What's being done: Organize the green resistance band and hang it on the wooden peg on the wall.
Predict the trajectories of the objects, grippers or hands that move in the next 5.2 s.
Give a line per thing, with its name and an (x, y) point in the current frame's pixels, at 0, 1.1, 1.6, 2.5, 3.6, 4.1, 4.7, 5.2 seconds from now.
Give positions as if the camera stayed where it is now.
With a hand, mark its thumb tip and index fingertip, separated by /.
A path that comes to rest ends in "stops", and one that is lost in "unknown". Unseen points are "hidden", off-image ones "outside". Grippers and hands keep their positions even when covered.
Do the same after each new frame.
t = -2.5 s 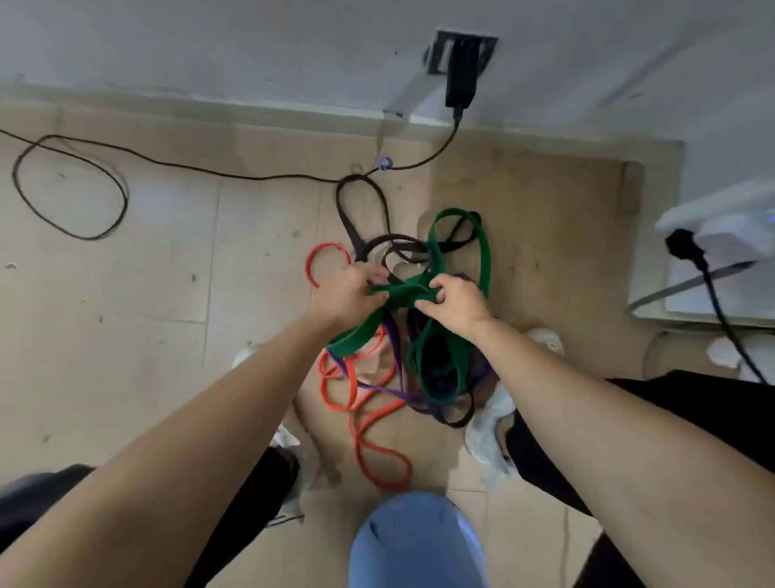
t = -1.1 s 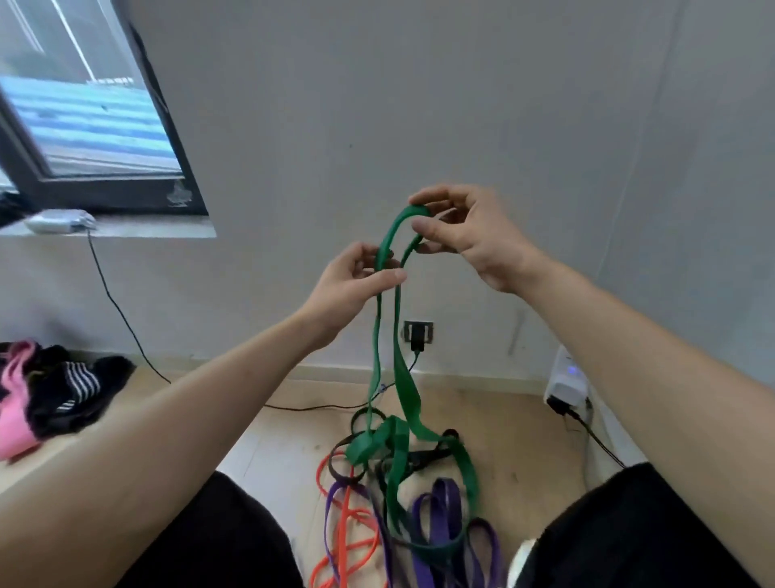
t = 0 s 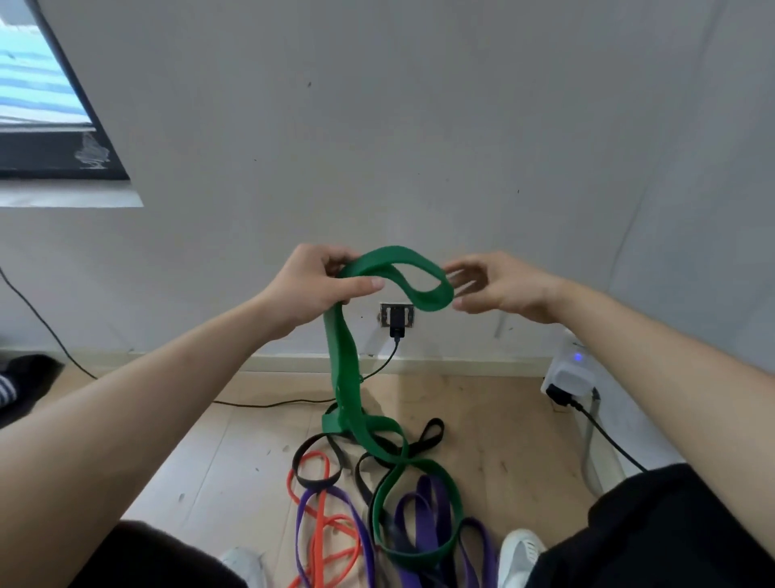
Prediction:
green resistance band: (349, 388) (362, 350) (361, 364) (376, 325) (372, 349) (412, 248) (412, 284) (429, 322)
left hand: (383, 281)/(377, 278) (361, 309)/(358, 303) (377, 253)/(380, 243) (376, 329)/(374, 322) (384, 270)/(382, 248) (371, 328)/(371, 318) (387, 265)/(382, 247) (411, 295)/(407, 267)
right hand: (455, 307)/(439, 278) (476, 187)/(477, 182) (454, 350)/(445, 337) (459, 190)/(460, 184) (387, 278)/(385, 261) (454, 199)/(454, 185) (439, 347)/(431, 334) (417, 269)/(410, 235)

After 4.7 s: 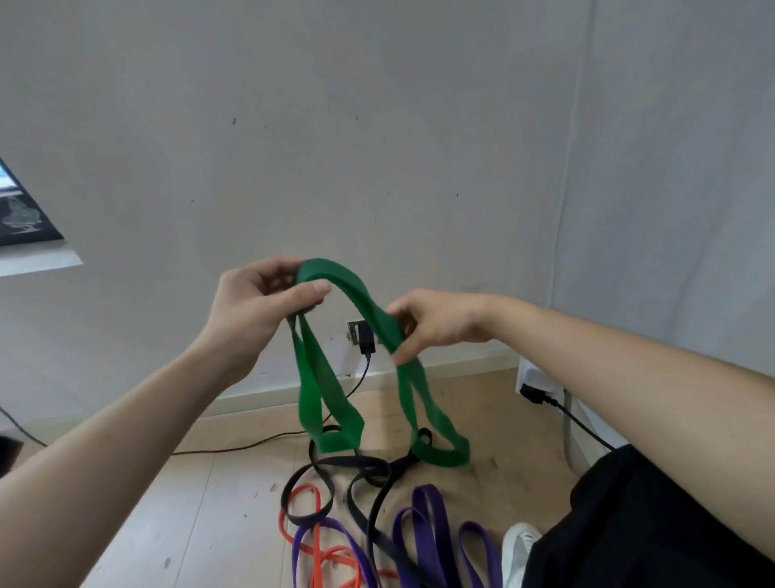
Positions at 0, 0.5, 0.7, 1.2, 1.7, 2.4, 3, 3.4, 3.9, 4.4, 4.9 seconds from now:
green resistance band: (357, 303) (377, 338) (377, 312) (363, 265) (339, 369) (428, 332) (390, 365) (418, 317) (443, 354) (436, 386) (414, 403)
left hand: (324, 290)/(321, 272) (354, 316)/(348, 288) (349, 343)/(343, 337) (310, 307)/(316, 301) (335, 302)/(337, 294) (318, 302)/(330, 280) (341, 313)/(343, 292) (314, 370)/(329, 332) (295, 315)/(291, 301) (321, 342)/(319, 310) (354, 339)/(349, 330)
right hand: (395, 361)/(386, 349) (356, 288)/(346, 257) (363, 246)/(358, 213) (418, 295)/(399, 267) (333, 321)/(322, 259) (411, 303)/(391, 277) (346, 285)/(340, 269) (389, 237)/(388, 230) (405, 273)/(404, 265) (388, 293)/(381, 277) (367, 335)/(356, 307)

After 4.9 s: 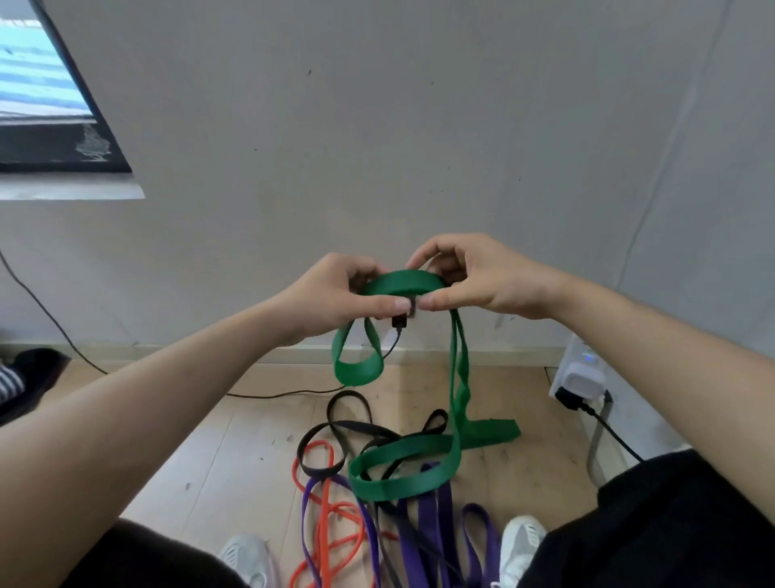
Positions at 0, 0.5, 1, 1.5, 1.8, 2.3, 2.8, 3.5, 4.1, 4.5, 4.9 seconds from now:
green resistance band: (458, 376) (434, 341) (443, 306) (402, 342) (407, 280) (394, 279) (388, 322) (385, 336) (397, 297) (368, 317) (353, 327)
left hand: (409, 304)/(402, 295) (338, 198)/(337, 210) (365, 297)/(356, 281) (402, 268)/(396, 257) (356, 226)/(352, 224) (401, 264)/(390, 240) (387, 256)/(382, 245) (399, 277)/(395, 240) (422, 304)/(408, 293) (405, 297)/(399, 283) (392, 303)/(382, 288)
right hand: (420, 302)/(412, 274) (422, 340)/(422, 330) (431, 250)/(423, 227) (405, 336)/(407, 321) (412, 313)/(413, 300) (405, 241)/(401, 195) (407, 289)/(405, 273) (398, 224)/(380, 206) (471, 166)/(460, 146) (480, 298)/(473, 264) (397, 306)/(403, 296)

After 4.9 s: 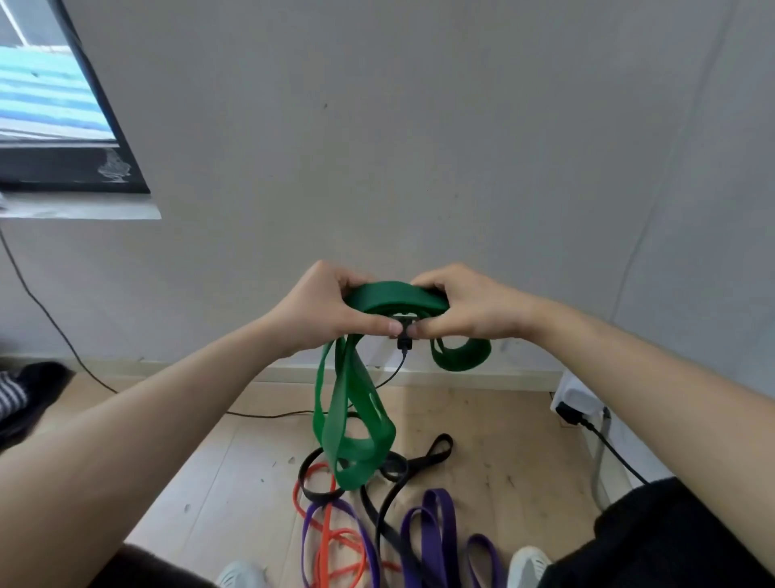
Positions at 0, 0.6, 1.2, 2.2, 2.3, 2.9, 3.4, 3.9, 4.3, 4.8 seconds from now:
green resistance band: (363, 352) (384, 343) (385, 311) (396, 295) (399, 287) (385, 308) (393, 208) outside outside outside
left hand: (403, 329)/(393, 313) (406, 325)/(405, 304) (409, 303)/(408, 298) (405, 325)/(405, 301) (396, 308)/(395, 292) (392, 294)/(395, 280) (406, 148)/(400, 138) outside outside outside
right hand: (407, 332)/(413, 321) (404, 275)/(397, 271) (477, 338)/(470, 326) (456, 254)/(452, 247) (464, 266)/(460, 263) (409, 293)/(403, 268) (422, 134)/(412, 101) outside outside outside

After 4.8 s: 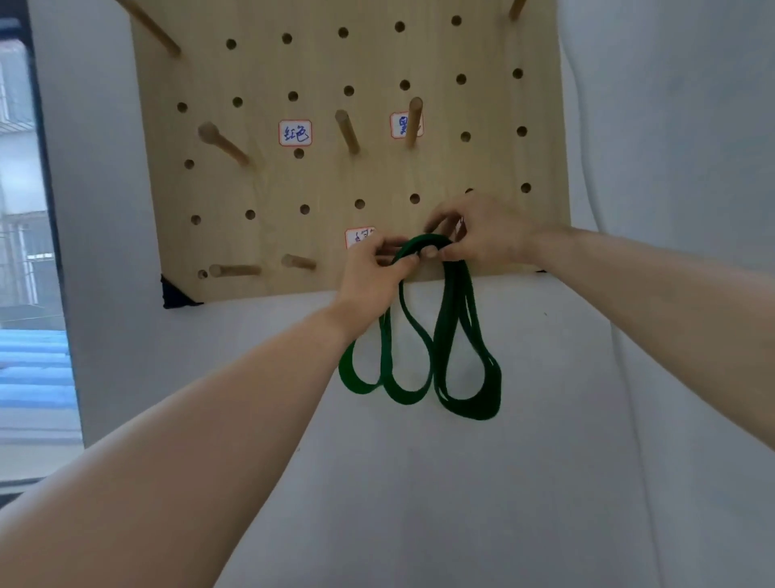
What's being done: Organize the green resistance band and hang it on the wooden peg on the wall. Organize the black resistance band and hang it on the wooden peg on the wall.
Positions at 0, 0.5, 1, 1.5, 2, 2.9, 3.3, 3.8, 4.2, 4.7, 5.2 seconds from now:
green resistance band: (426, 327) (434, 326) outside stops
left hand: (417, 254)/(411, 241) (401, 259)/(410, 238) (403, 327)/(398, 304) outside outside outside outside outside outside outside outside
right hand: (429, 254)/(422, 234) (440, 251)/(432, 233) (452, 271)/(445, 242) outside outside outside outside outside outside outside outside

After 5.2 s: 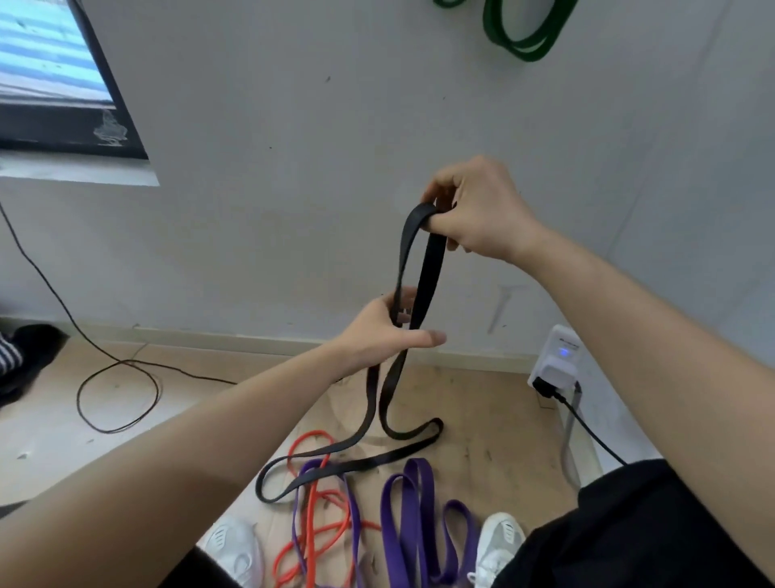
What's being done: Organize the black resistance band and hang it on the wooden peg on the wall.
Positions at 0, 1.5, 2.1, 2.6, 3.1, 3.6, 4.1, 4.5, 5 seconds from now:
black resistance band: (387, 364) (354, 345) (363, 309) (353, 299) (375, 324) (373, 298) (361, 279) (378, 324) (380, 303)
left hand: (443, 337)/(428, 301) (386, 292)/(392, 278) (365, 287)/(372, 286) (363, 257)/(368, 263) (386, 255)/(392, 260) (373, 290)/(373, 290) (366, 237)/(368, 240) (395, 257)/(399, 256) (379, 296)/(378, 287)
right hand: (427, 222)/(426, 218) (388, 287)/(389, 286) (430, 205)/(424, 210) (444, 291)/(446, 284) (391, 271)/(387, 261) (427, 205)/(419, 205) (439, 259)/(435, 253) (398, 269)/(390, 254) (405, 244)/(401, 235)

